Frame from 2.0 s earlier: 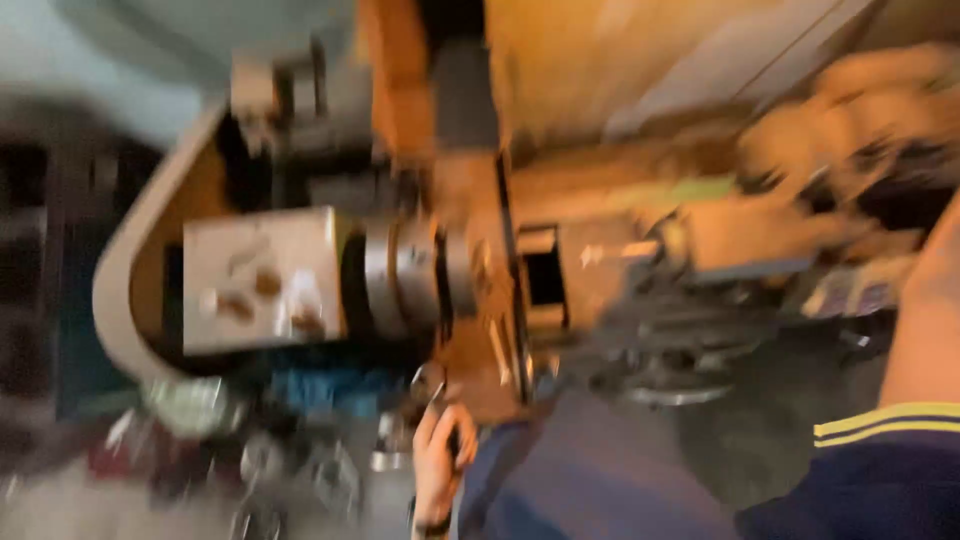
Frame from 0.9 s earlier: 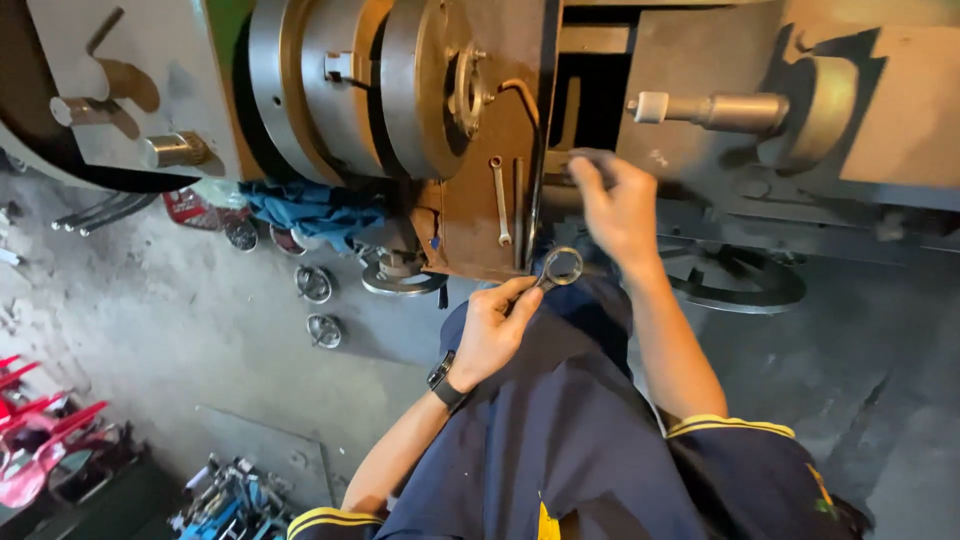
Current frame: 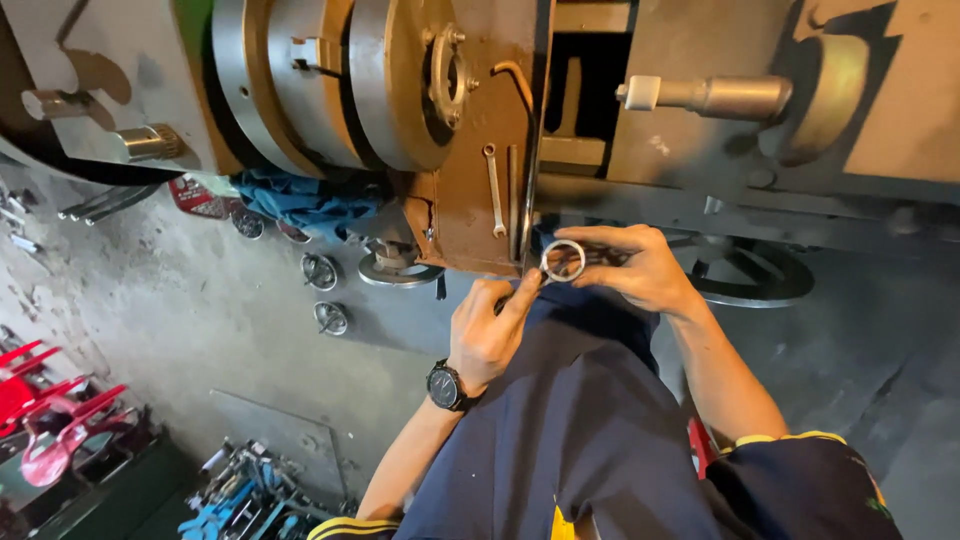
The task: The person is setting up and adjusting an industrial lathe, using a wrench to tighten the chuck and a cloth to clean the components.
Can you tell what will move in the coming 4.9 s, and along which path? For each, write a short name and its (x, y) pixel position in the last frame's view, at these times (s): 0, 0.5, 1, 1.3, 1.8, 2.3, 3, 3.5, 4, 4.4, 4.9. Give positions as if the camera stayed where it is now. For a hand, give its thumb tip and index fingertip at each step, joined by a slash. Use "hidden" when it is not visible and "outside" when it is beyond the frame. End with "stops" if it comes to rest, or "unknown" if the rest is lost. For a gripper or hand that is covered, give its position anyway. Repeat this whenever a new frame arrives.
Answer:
steel connecting rod: (543, 278) (528, 290) (371, 180) (408, 108) (413, 90) (415, 91) (409, 91) stops
left hand: (525, 292)/(533, 272) (516, 318)/(517, 307) (370, 194)/(359, 186) (421, 123)/(406, 99) (431, 94)/(423, 78) (442, 92)/(431, 70) (438, 82)/(428, 55) (443, 85)/(434, 66) (442, 89)/(430, 64) (441, 95)/(426, 70) (432, 107)/(409, 75)
right hand: (575, 281)/(564, 235) (554, 266)/(543, 258) (551, 242)/(540, 238) (564, 222)/(552, 220) (458, 150)/(488, 32) (452, 145)/(473, 22) (457, 134)/(472, 19) (456, 132)/(472, 23) (459, 133)/(471, 23) (454, 138)/(470, 27) (447, 146)/(463, 37)

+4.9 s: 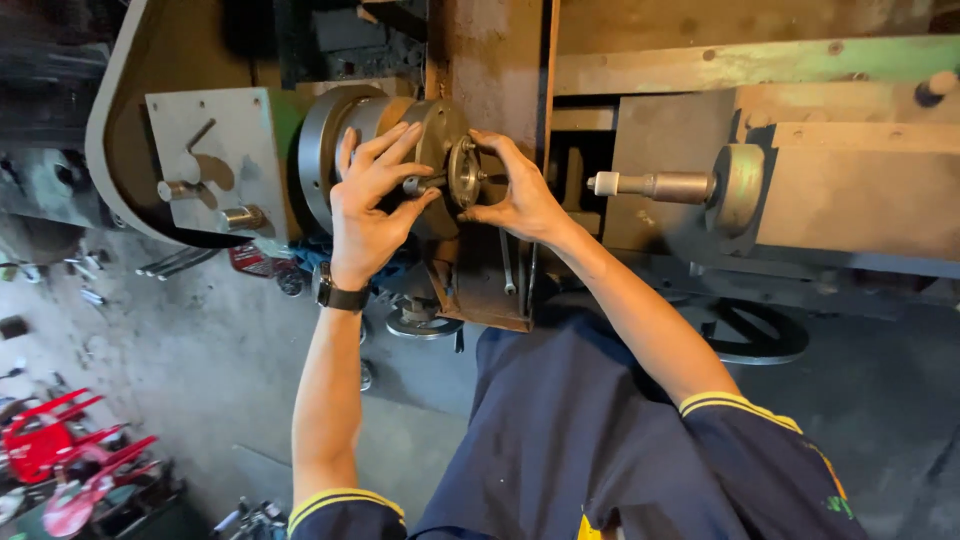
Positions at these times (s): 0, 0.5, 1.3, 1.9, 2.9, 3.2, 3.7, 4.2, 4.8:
left hand: (445, 190)/(428, 170) (484, 141)/(482, 124) (488, 139)/(485, 135) (501, 200)/(493, 184) (489, 188)/(478, 181) (489, 204)/(478, 198) (480, 200)/(475, 162) stops
right hand: (459, 216)/(472, 139) (458, 221)/(471, 147) (462, 217)/(483, 136) (471, 204)/(480, 147) (466, 206)/(476, 141) (461, 204)/(474, 141) (464, 210)/(473, 147) (490, 175)/(487, 174) (481, 175)/(492, 191)

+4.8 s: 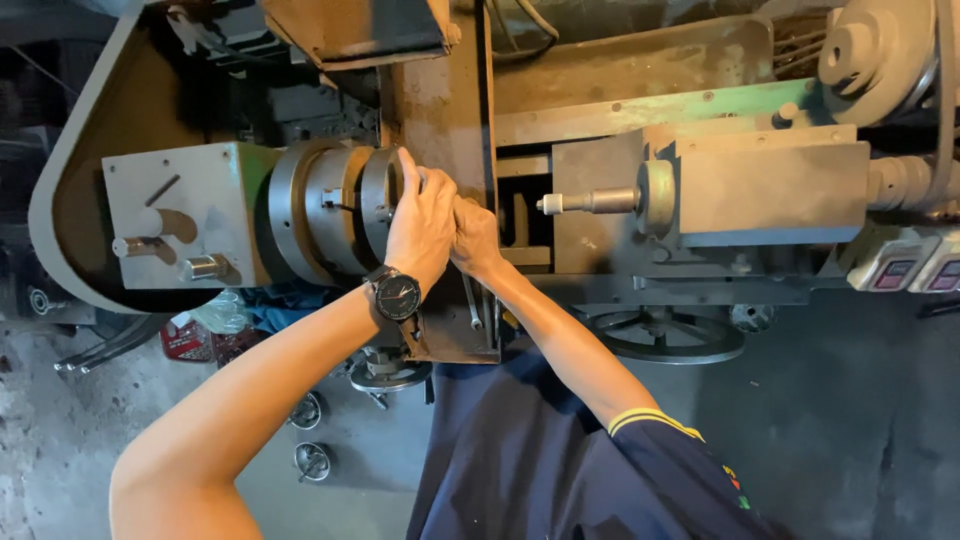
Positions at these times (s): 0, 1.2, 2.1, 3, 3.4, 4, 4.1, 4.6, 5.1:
small silver wrench: (471, 301) (457, 276) (437, 272) (432, 263) (442, 245) stops
left hand: (442, 228)/(439, 193) (276, 199)/(278, 190) (257, 200)/(262, 194) (282, 216)/(250, 195) (301, 267)/(255, 253) (337, 294)/(291, 286) (311, 276)/(260, 265) (283, 214)/(250, 190) (282, 215)/(250, 192)
right hand: (439, 207)/(449, 223) (471, 288)/(476, 289) (445, 267)/(444, 255) (435, 273)/(434, 252) (451, 249)/(442, 225) (451, 265)/(440, 229) (448, 264)/(436, 228) (460, 259)/(445, 223) (455, 255)/(443, 226)

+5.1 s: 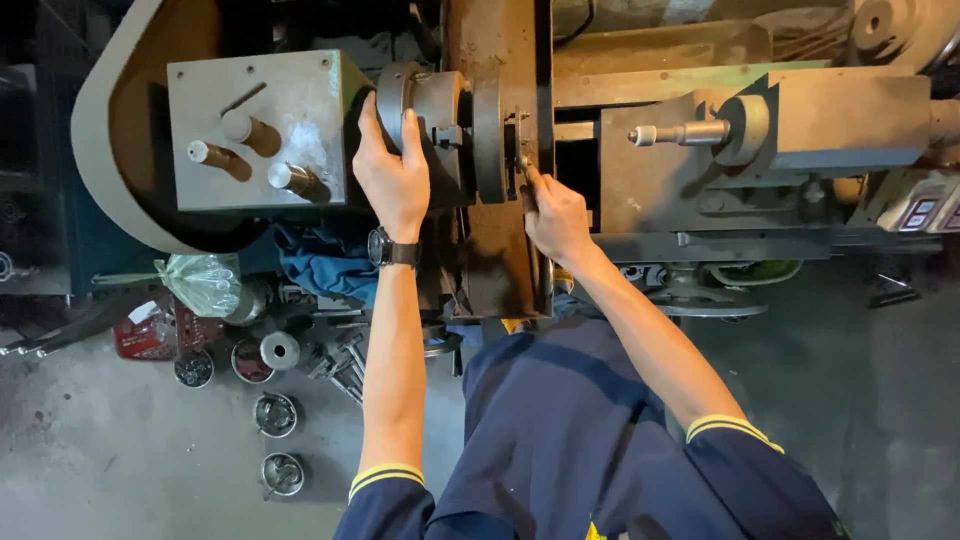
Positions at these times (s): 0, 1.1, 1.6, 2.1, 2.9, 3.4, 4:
small silver wrench: (528, 177) (526, 182) (547, 176) (530, 175) (549, 181) (530, 173) (532, 212)
left hand: (405, 118)/(371, 94) (404, 117)/(369, 94) (417, 186)/(369, 169) (413, 160)/(375, 135) (411, 168)/(371, 148) (418, 109)/(370, 88) (405, 128)/(372, 105)
right hand: (532, 196)/(526, 164) (524, 200)/(523, 172) (541, 188)/(539, 161) (527, 196)/(524, 165) (544, 190)/(544, 161) (530, 198)/(526, 168) (528, 218)/(528, 206)

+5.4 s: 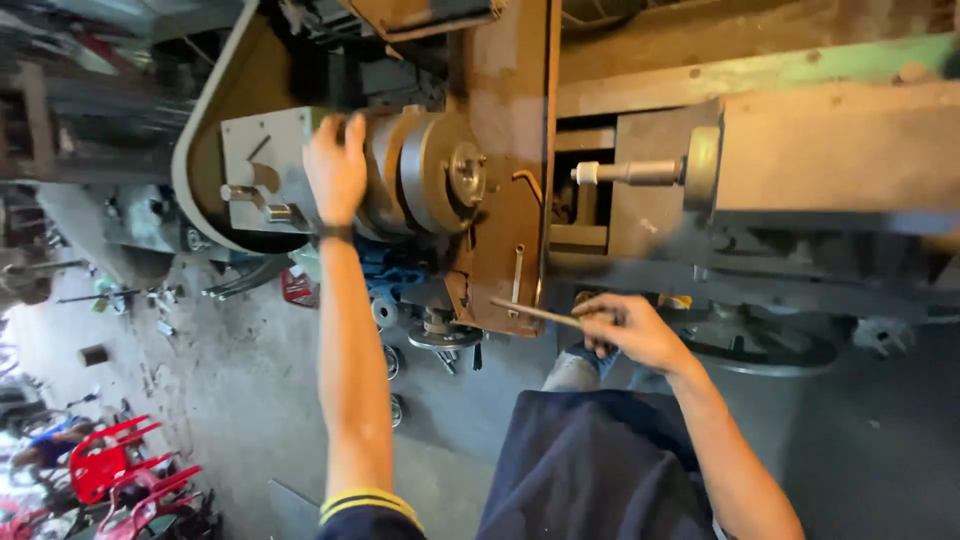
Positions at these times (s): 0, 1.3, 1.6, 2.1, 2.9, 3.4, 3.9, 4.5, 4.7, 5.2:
dark metal bar: (540, 314) (593, 301) (483, 203) (375, 74) (452, 213) (553, 297) (594, 306) (577, 288) (567, 287) (443, 101)
round lathe chuck with faceplate: (417, 171) (404, 176) (409, 176) (402, 174) (402, 178) (391, 185) (405, 176) (399, 179) (402, 178) (403, 169)
left hand: (358, 123)/(348, 127) (355, 223)/(330, 214) (356, 120)/(347, 119) (343, 124)/(338, 127) (365, 227)/(342, 217) (328, 193)/(312, 176) (346, 147)/(335, 139) (337, 189)/(322, 176) (340, 141)/(332, 126) (451, 232)/(408, 185)
right hand: (582, 327)/(574, 319) (577, 308)/(582, 318) (522, 195)/(525, 209) (417, 43)/(426, 44) (497, 186)/(497, 206) (559, 281)/(559, 289) (583, 298)/(582, 305) (567, 283)/(568, 291) (557, 286)/(558, 288) (435, 55)/(431, 30)

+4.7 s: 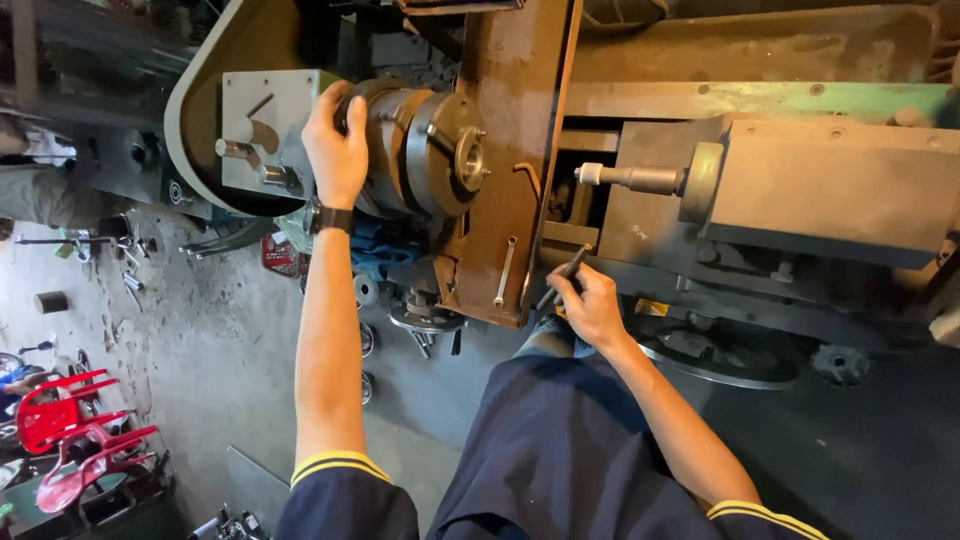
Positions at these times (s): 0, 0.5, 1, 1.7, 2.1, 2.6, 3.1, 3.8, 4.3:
steel connecting rod: (442, 145) (442, 145) (452, 159) (443, 178) (443, 178) (443, 178) (443, 178) (443, 178) hidden
small silver wrench: (506, 272) (506, 272) (506, 272) (506, 272) (506, 272) (506, 272) (506, 272) (505, 275) (478, 263)
dark metal bar: (564, 278) (469, 77) (455, 48) (526, 220) (560, 303) (570, 297) (533, 307) (517, 291) (517, 291)
left hand: (354, 103)/(346, 87) (457, 209)/(420, 156) (439, 180)/(441, 175) (433, 174)/(407, 123) (386, 72)/(376, 86) (433, 257)/(421, 248) (328, 186)/(314, 175) (347, 115)/(338, 102) (339, 123)/(330, 107)
right hand: (552, 277)/(552, 278) (465, 27)/(463, 1) (436, 49)/(446, 8) unknown

